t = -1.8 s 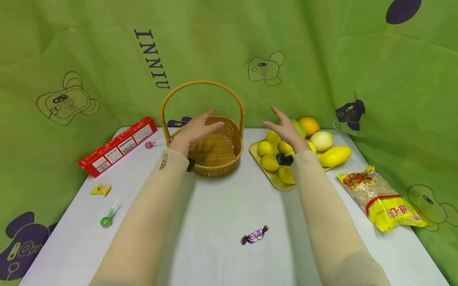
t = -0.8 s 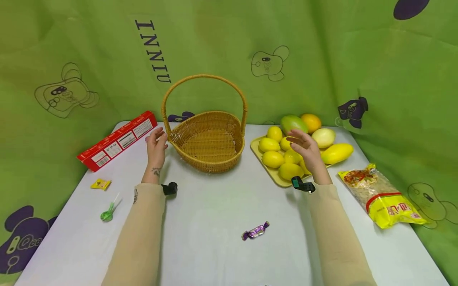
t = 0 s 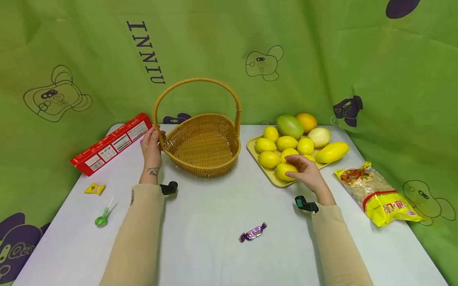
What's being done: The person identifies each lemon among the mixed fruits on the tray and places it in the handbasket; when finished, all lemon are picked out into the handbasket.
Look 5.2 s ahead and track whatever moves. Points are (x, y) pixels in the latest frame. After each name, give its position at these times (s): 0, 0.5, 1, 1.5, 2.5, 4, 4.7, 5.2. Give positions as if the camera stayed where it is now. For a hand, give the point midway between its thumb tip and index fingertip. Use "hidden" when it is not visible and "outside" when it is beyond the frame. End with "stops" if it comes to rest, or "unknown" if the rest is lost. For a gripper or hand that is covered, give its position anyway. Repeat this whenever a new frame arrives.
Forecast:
yellow lemon: (286, 172) (282, 175) (283, 171) (240, 150) (197, 147) stops
yellow lemon: (309, 160) (309, 160) (309, 160) (309, 160) (309, 160) (307, 161) (260, 142) (205, 149)
right hand: (287, 166) (279, 174) (280, 170) (237, 150) (252, 138) (308, 157) (256, 139) (199, 148)

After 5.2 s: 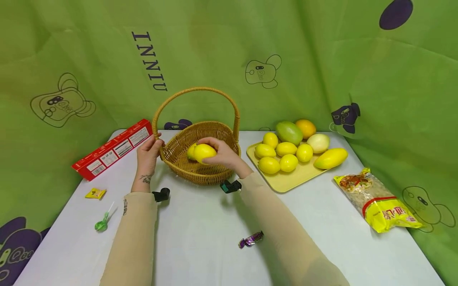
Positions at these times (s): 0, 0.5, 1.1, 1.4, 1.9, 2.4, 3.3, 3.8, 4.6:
yellow lemon: (205, 153) (207, 170) stops
yellow lemon: (269, 165) (269, 165) (269, 165) (269, 165) (269, 166) (272, 166) (222, 149) (208, 150) (220, 155)
right hand: (199, 152) (216, 147) (265, 151) (269, 153) (266, 161) (268, 163) (217, 146) (203, 144) (257, 143)

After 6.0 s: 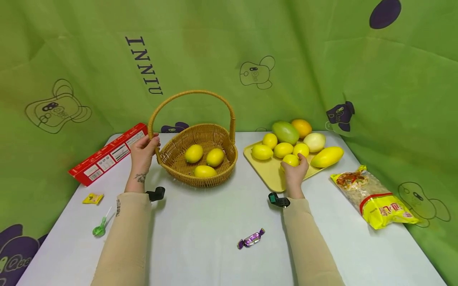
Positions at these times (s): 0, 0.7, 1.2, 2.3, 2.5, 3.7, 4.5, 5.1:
yellow lemon: (291, 161) (276, 155) (232, 157) (218, 165) stops
yellow lemon: (301, 150) (301, 150) (301, 150) (301, 150) (301, 150) (299, 152) (291, 141) (232, 154)
right hand: (291, 159) (276, 152) (231, 152) (260, 138) (278, 137) (301, 148) (293, 138) (233, 149)

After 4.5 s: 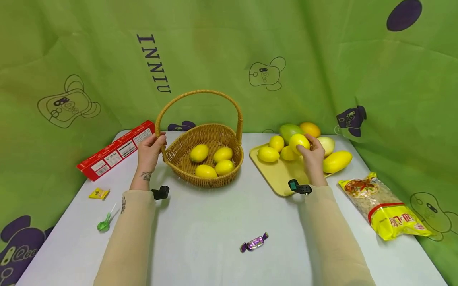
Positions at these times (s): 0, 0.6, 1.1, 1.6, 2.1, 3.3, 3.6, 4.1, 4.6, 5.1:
yellow lemon: (299, 144) (240, 154) (209, 164) stops
yellow lemon: (268, 154) (268, 154) (268, 154) (268, 154) (268, 154) (265, 153) (252, 154) (217, 163) (217, 171) (217, 171)
right hand: (301, 141) (239, 150) (217, 148) (247, 143) (268, 142) (263, 151) (249, 152) (214, 159) (228, 148) (275, 145)

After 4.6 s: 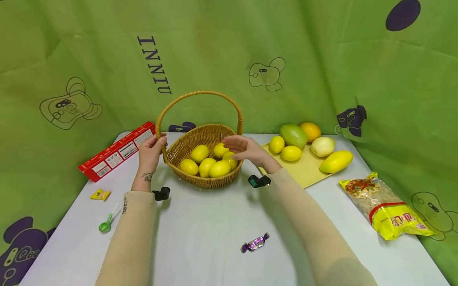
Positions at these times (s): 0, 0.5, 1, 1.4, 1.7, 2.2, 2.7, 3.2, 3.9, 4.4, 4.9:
yellow lemon: (291, 153) (291, 153) (291, 153) (289, 155) (287, 153) (264, 148) (224, 150) (219, 150) stops
right hand: (228, 149) (275, 145) (293, 146) (287, 153) (285, 150) (263, 146) (221, 147) (224, 144) (270, 132) (279, 135) (275, 139)

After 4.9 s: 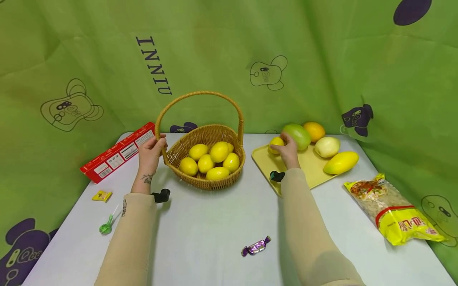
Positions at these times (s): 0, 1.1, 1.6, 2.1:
yellow lemon: (276, 145) (269, 140) (240, 151) (219, 158)
right hand: (277, 139) (270, 138) (240, 149) (222, 148)

